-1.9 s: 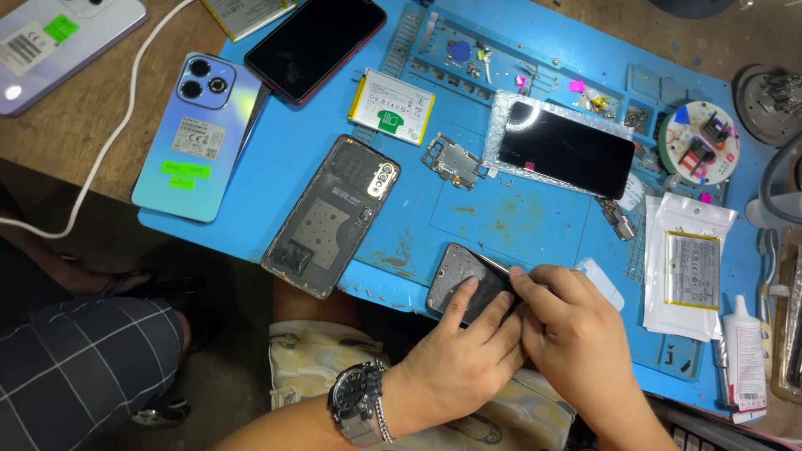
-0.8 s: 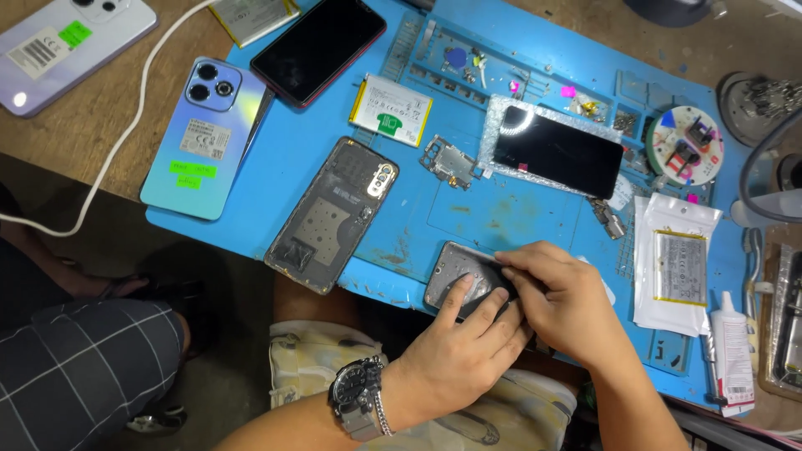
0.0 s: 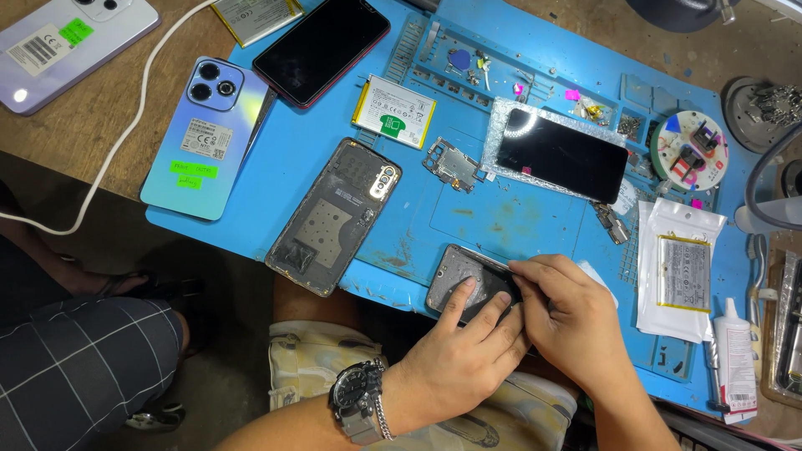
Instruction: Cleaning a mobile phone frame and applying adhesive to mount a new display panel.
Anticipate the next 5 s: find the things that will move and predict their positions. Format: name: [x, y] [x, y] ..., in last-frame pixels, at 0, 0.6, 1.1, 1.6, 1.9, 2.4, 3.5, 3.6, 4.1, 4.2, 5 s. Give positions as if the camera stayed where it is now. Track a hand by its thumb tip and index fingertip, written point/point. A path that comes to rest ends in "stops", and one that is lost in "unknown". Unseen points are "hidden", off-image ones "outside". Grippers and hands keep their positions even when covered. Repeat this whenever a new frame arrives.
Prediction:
dark phone midframe: [490, 291] [491, 289] [490, 289] [489, 290] [490, 290] [488, 288] [513, 314] [517, 315] [516, 249] [480, 265] [434, 350]
metal tweezers: [501, 266] [501, 265] [497, 264] [498, 266] [496, 268] [493, 265] [618, 356] [618, 377] [576, 407] [568, 403] [525, 390]
left hand: [512, 351]/[528, 331] [512, 351]/[524, 336] [510, 354]/[527, 338] [511, 352]/[529, 334] [509, 353]/[518, 341] [509, 349]/[519, 337] [485, 350]/[515, 285] [484, 340]/[529, 273] [511, 269]/[490, 231] [498, 293]/[453, 209] [463, 368]/[461, 352]
right hand: [524, 280]/[510, 269] [521, 283]/[510, 268] [525, 287]/[506, 268] [528, 292]/[508, 269] [528, 296]/[507, 273] [523, 293]/[504, 267] [623, 374]/[619, 357] [619, 395]/[621, 375] [578, 424]/[576, 401] [569, 423]/[567, 399] [533, 430]/[535, 392]

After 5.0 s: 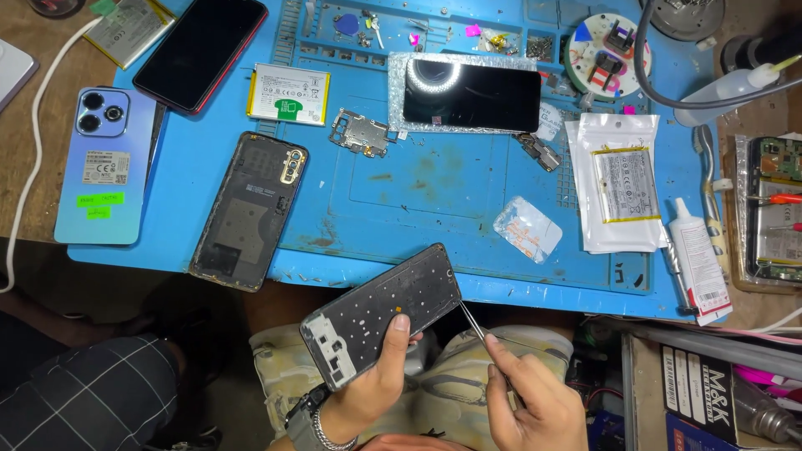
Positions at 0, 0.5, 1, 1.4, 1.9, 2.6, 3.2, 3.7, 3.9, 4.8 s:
dark phone midframe: [381, 316] [390, 338] [380, 324] stops
metal tweezers: [481, 335] [481, 334] [475, 327] [481, 332] [481, 328] [484, 336] [478, 325] [480, 324] [475, 322] [474, 320]
left hand: [410, 327]/[410, 312] [421, 343]/[405, 321] [405, 328]/[410, 332] [410, 327]/[413, 330] [406, 326]/[417, 337] [407, 327]/[417, 336] [408, 327]/[415, 329] [407, 326]/[416, 329] [409, 327]/[414, 326] [410, 328]/[414, 322]
right hand: [496, 371]/[490, 335] [494, 373]/[489, 335] [489, 361]/[481, 330] [495, 368]/[486, 336] [497, 360]/[484, 331] [500, 369]/[487, 337] [498, 356]/[481, 331] [496, 354]/[485, 327] [492, 351]/[484, 324] [486, 353]/[479, 321]

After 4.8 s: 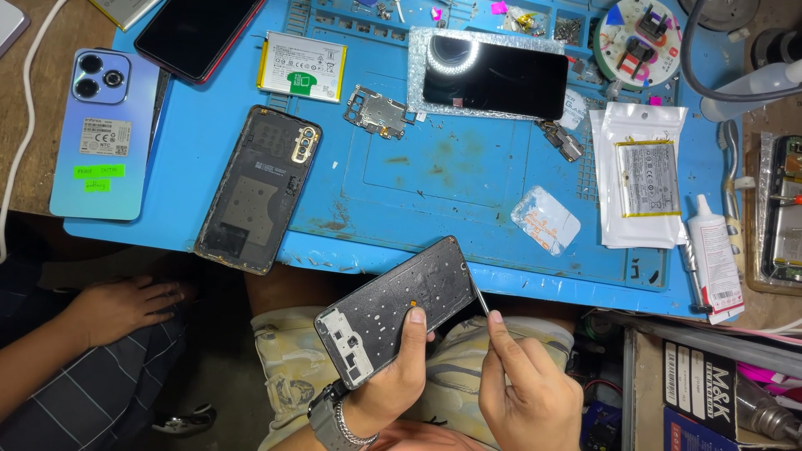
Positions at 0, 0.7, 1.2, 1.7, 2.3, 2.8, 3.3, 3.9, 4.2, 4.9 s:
dark phone midframe: [396, 311] [396, 311] [396, 311] [398, 286] [402, 247] [402, 246] [401, 248] [416, 315] [419, 320] [424, 325]
metal tweezers: [487, 311] [486, 308] [500, 327] [521, 312] [515, 267] [504, 257] [496, 262] [522, 312] [511, 313] [503, 302]
left hand: [423, 316]/[425, 311] [423, 317]/[424, 310] [421, 317]/[427, 316] [421, 310]/[422, 280] [419, 264]/[412, 258] [419, 262]/[413, 256] [419, 263]/[412, 260] [437, 324]/[443, 355] [437, 324]/[447, 353] [445, 330]/[455, 357]
right hand: [499, 344]/[493, 312] [500, 340]/[492, 312] [509, 359]/[509, 329] [534, 347]/[533, 317] [557, 275]/[530, 265] [537, 255]/[513, 249] [533, 258]/[505, 255] [534, 344]/[529, 317] [523, 342]/[518, 316] [511, 337]/[509, 305]

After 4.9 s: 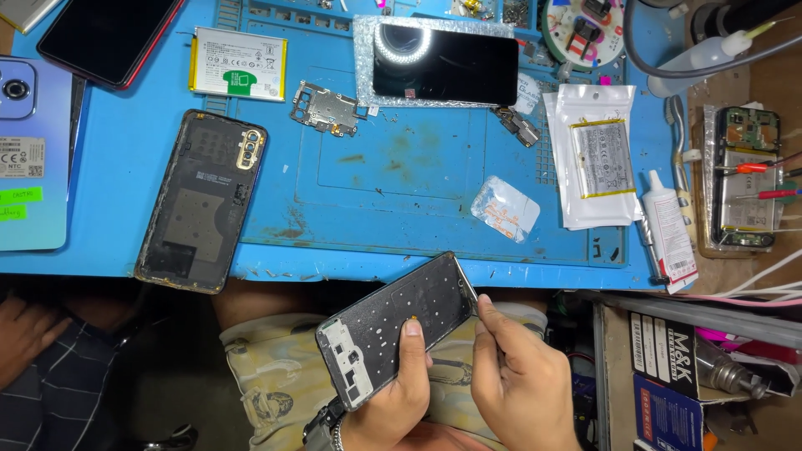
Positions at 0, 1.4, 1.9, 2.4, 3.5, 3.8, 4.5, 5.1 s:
dark phone midframe: [397, 327] [367, 256] [383, 251] [377, 246] [375, 270] [375, 271] [373, 271] [383, 299]
metal tweezers: [475, 296] [483, 272] [485, 287] [476, 274] [487, 252] [472, 246] [468, 240] [483, 277]
left hand: [418, 331]/[431, 356] [377, 263]/[368, 263] [402, 267]/[385, 235] [395, 259]/[389, 252] [357, 275]/[361, 270] [358, 275]/[349, 249] [359, 275]/[353, 257] [376, 312]/[378, 322]
right hand: [485, 331]/[481, 299] [501, 296]/[492, 275] [498, 318]/[494, 288] [486, 305]/[481, 279] [518, 273]/[497, 258] [501, 263]/[487, 254] [496, 258]/[478, 244] [504, 301]/[494, 282]

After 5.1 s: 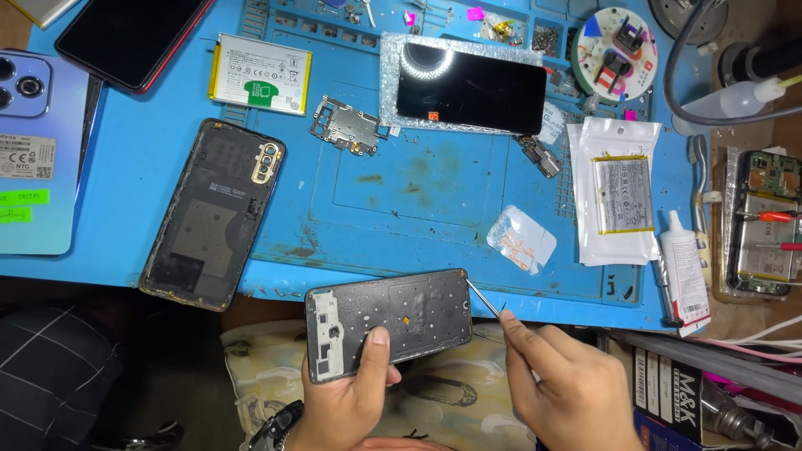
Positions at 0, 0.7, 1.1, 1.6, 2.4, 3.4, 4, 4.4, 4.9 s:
dark phone midframe: [390, 323] [388, 319] [387, 315] [382, 298] [386, 299] stops
metal tweezers: [494, 309] [494, 304] [492, 303] [479, 279] [475, 280] [468, 282] [471, 283] [463, 280] [455, 275]
left hand: [382, 338]/[382, 347] [379, 332]/[380, 346] [375, 327]/[375, 340] [367, 306]/[367, 296] [371, 304]/[370, 283] [373, 302]/[374, 292] [373, 302]/[370, 282] stops
right hand: [513, 337]/[505, 316] [512, 328]/[503, 309] [512, 327]/[502, 310] [501, 297]/[500, 299] [499, 297]/[488, 285] [490, 297]/[482, 284] [494, 301]/[483, 287] [491, 296]/[474, 283] [480, 293]/[469, 280]

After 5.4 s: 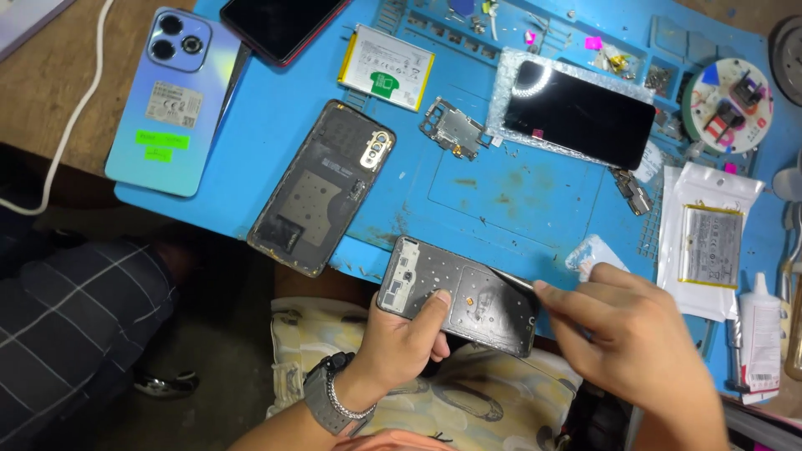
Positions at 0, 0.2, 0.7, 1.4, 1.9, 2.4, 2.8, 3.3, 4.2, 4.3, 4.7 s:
metal tweezers: [524, 284] [519, 279] [502, 274] [485, 269] [478, 265] [463, 261] [458, 259] [440, 253] [506, 271] [540, 288] [528, 285]
left hand: [445, 298]/[448, 305] [444, 296]/[447, 310] [446, 297]/[442, 320] [449, 297]/[444, 323] [447, 296]/[442, 327] [447, 291]/[431, 320] [449, 294]/[435, 330] [448, 292]/[437, 323] [446, 296]/[444, 325] [446, 297]/[445, 321] [443, 293]/[447, 286]
right hand: [549, 306]/[538, 290] [546, 302]/[534, 285] [528, 300]/[517, 282] [505, 297]/[499, 286] [497, 288]/[507, 297] [480, 282]/[503, 299] [485, 285]/[471, 274] [454, 270]/[481, 292] [538, 297]/[518, 284] [572, 311]/[558, 302] [552, 314]/[540, 295]

